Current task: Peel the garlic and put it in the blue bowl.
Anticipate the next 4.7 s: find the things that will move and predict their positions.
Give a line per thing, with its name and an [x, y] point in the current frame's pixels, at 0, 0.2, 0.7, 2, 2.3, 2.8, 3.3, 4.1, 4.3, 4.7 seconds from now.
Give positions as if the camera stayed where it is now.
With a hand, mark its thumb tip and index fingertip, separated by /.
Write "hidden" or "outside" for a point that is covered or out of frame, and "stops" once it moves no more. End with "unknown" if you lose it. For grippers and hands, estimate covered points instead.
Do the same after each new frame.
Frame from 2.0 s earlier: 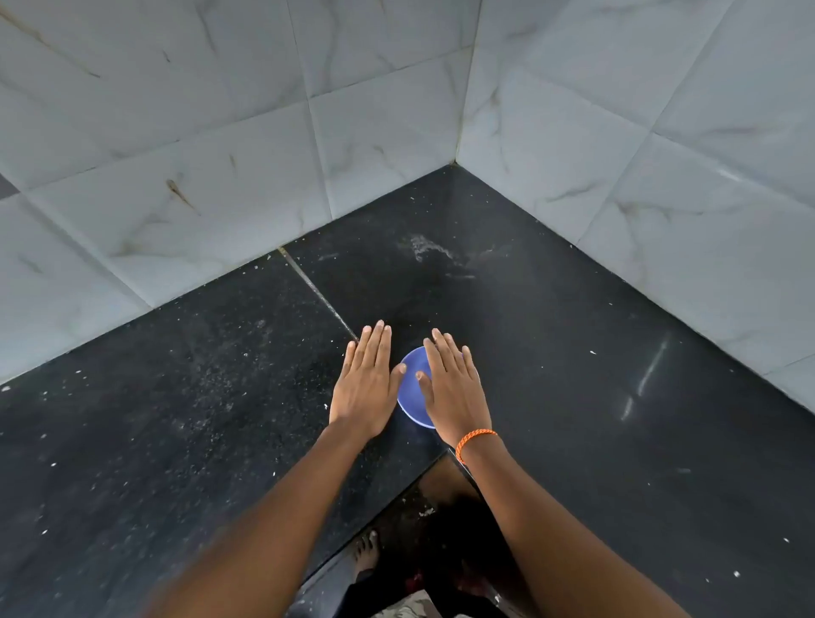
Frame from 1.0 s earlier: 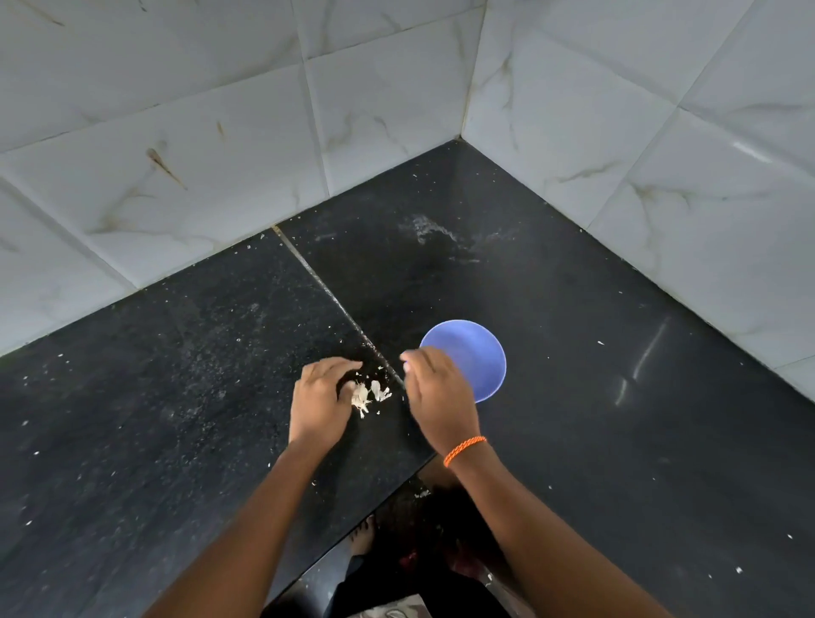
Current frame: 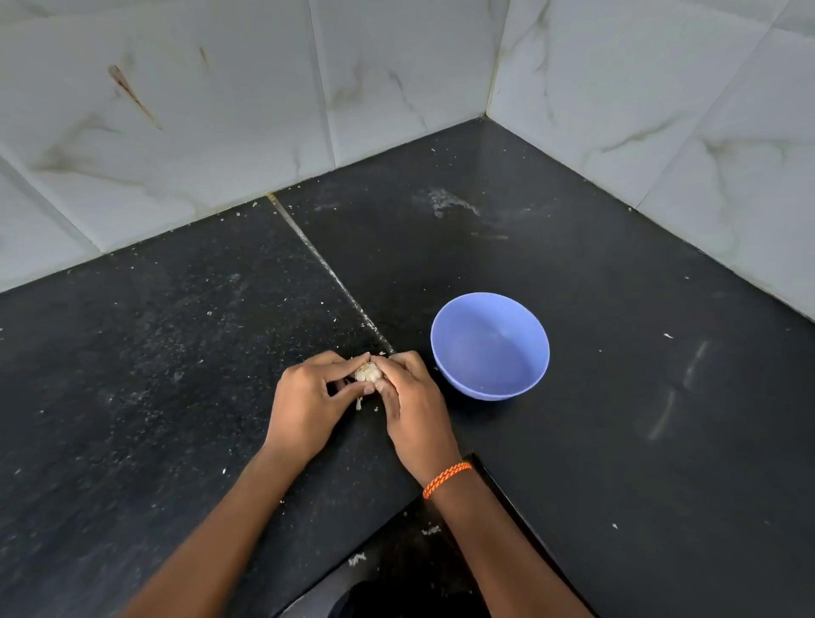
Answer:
left hand: [369, 386]/[371, 353] [371, 385]/[372, 354] [365, 378]/[379, 397] [373, 374]/[396, 374] [373, 373]/[394, 376] [355, 377]/[389, 379] [368, 376]/[374, 366] [370, 375]/[377, 370] [366, 372]/[376, 370] [362, 370]/[374, 372]

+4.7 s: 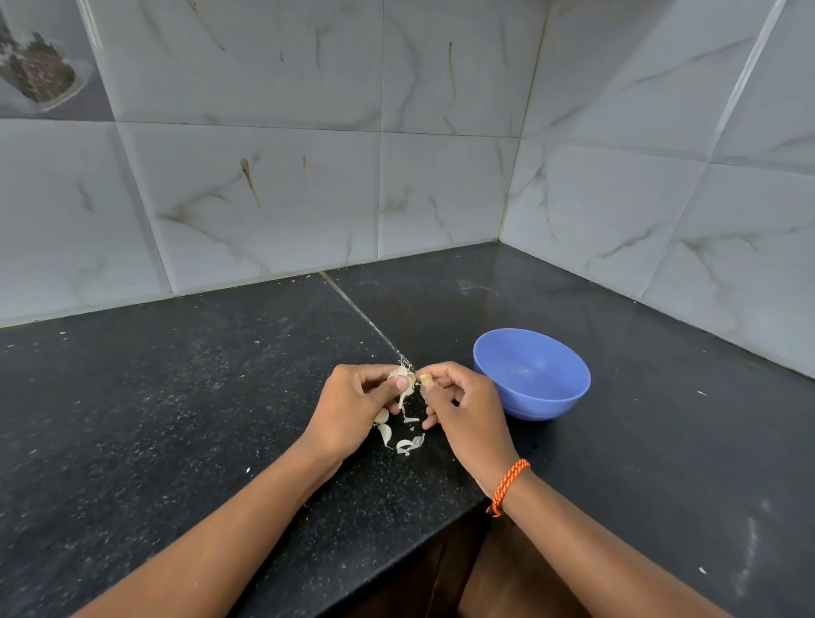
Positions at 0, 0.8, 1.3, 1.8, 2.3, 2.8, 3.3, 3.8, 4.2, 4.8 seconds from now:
garlic bulb: [402, 378] [409, 374] [414, 374] [413, 371] [408, 371] [411, 376] [415, 369] stops
right hand: [433, 384]/[421, 377] [411, 379]/[409, 364] [424, 378]/[416, 366] [425, 377]/[416, 358] [418, 376]/[412, 356] [422, 374]/[406, 367] [426, 371]/[412, 359] [418, 374]/[402, 364] [421, 375]/[403, 376] [423, 373]/[407, 367]

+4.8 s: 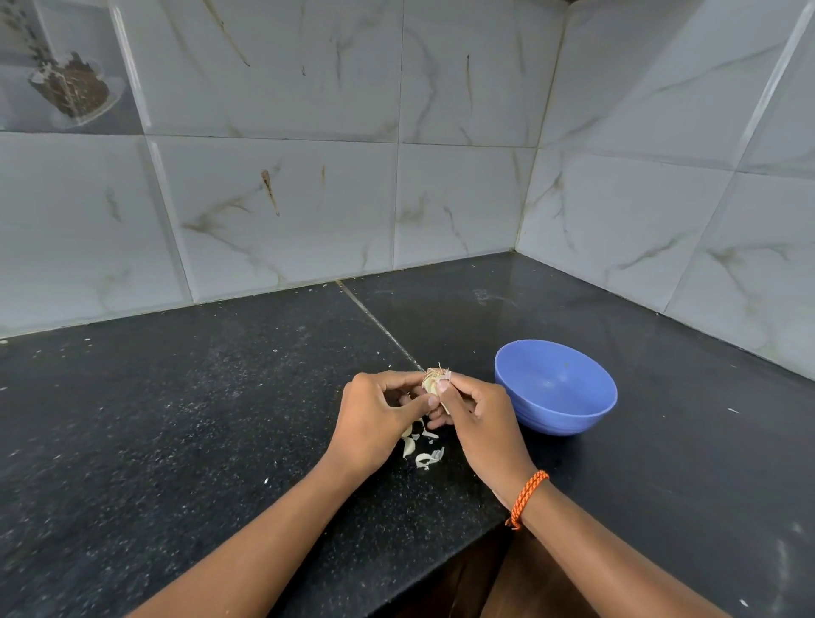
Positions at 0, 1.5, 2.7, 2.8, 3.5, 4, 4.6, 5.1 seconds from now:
garlic bulb: [436, 380] [426, 371] [407, 367] [407, 367] [426, 380] stops
left hand: [433, 393]/[438, 375] [419, 375]/[426, 360] [400, 366]/[405, 351] [399, 366]/[406, 354] [416, 378]/[425, 376] [412, 380]/[424, 379] [433, 391]/[429, 364] [429, 392]/[428, 372]

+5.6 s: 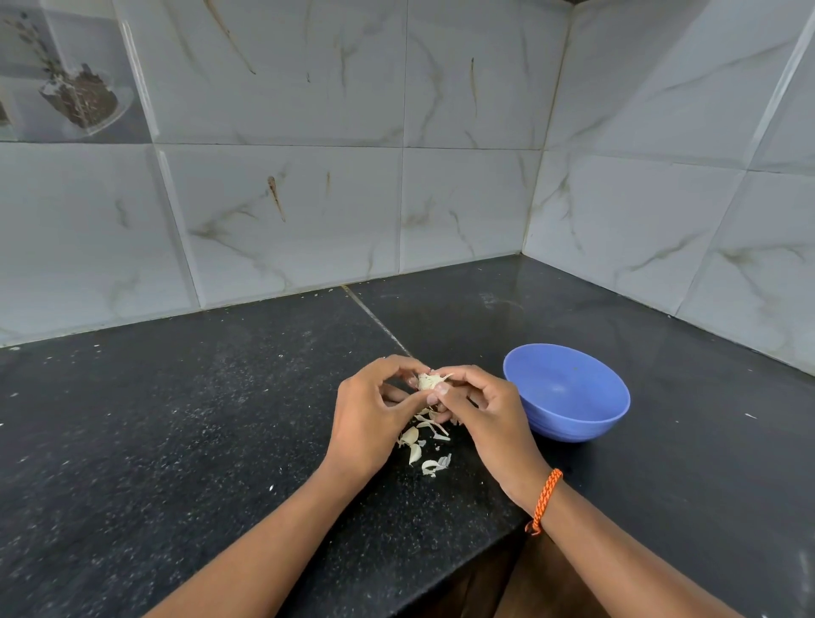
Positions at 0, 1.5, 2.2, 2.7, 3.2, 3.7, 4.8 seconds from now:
garlic bulb: [430, 382] [410, 369] [428, 380] [438, 389] [424, 382] stops
left hand: [437, 390]/[428, 372] [421, 377]/[408, 370] [416, 379]/[432, 363] [439, 387]/[440, 385] [424, 378]/[422, 374] [422, 380]/[424, 380] [417, 372]/[418, 369]
right hand: [443, 388]/[435, 375] [439, 388]/[437, 394] [447, 381]/[438, 367] [443, 385]/[442, 381] [433, 388]/[430, 379] [427, 399]/[432, 382] [446, 383]/[435, 374]

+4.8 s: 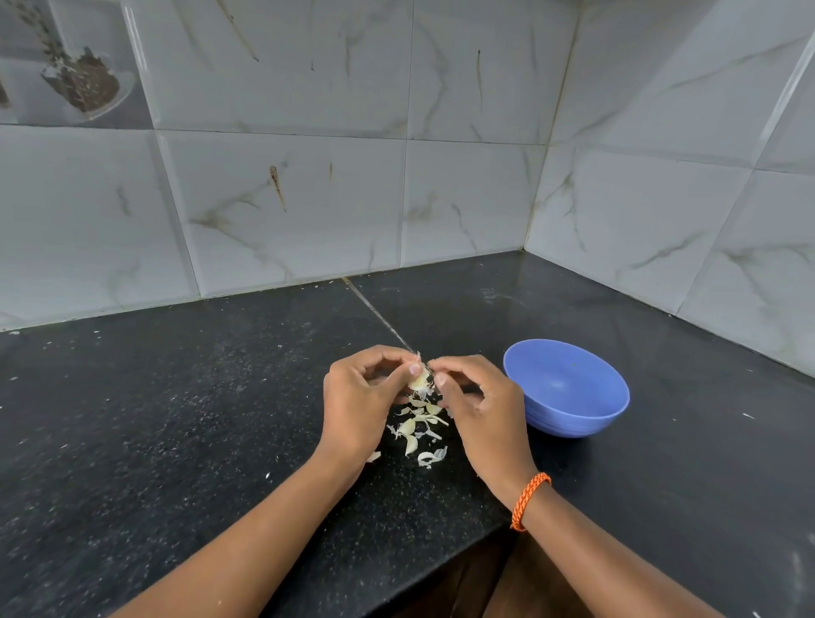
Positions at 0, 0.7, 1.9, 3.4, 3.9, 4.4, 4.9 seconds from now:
garlic bulb: [420, 377] [432, 378] [432, 379] [428, 375] [431, 374] [411, 363] [430, 369]
left hand: [415, 364]/[417, 362] [422, 372]/[425, 373] [421, 367]/[425, 377] [424, 381]/[440, 374] [427, 383]/[432, 365] [402, 366]/[416, 354] [425, 377]/[430, 360]
right hand: [444, 376]/[433, 367] [433, 379]/[432, 366] [440, 376]/[439, 371] [447, 371]/[432, 363] [438, 382]/[430, 362] [435, 382]/[433, 344] [441, 376]/[437, 366]

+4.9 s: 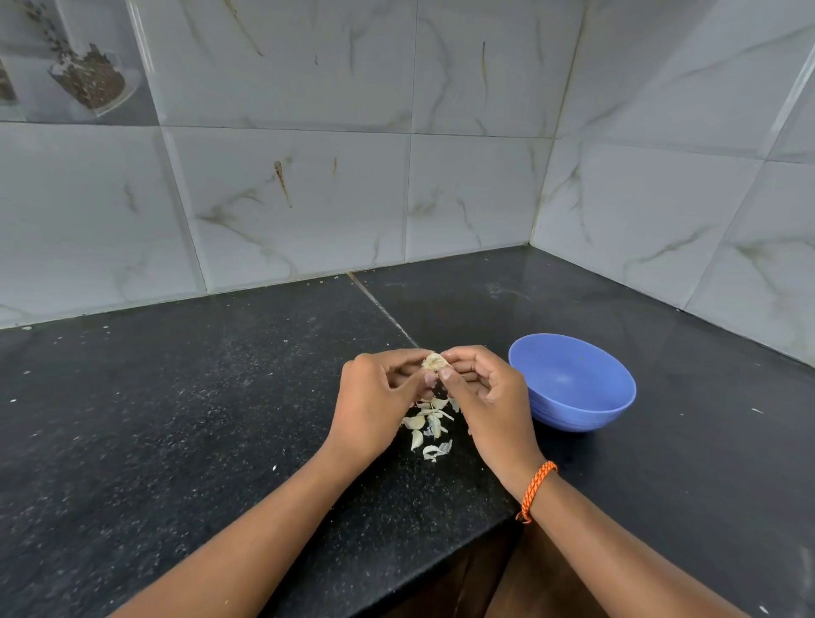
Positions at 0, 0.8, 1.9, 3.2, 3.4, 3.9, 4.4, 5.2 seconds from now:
garlic bulb: [434, 363] [438, 374] [443, 373] [428, 370] [417, 362] [430, 373] [434, 372] [421, 413]
left hand: [430, 372]/[435, 354] [428, 379]/[448, 371] [406, 381]/[428, 367] [415, 363]/[420, 362] [413, 363]/[415, 357] [426, 370]/[431, 369] [433, 370]/[431, 370] [398, 367]/[410, 370]

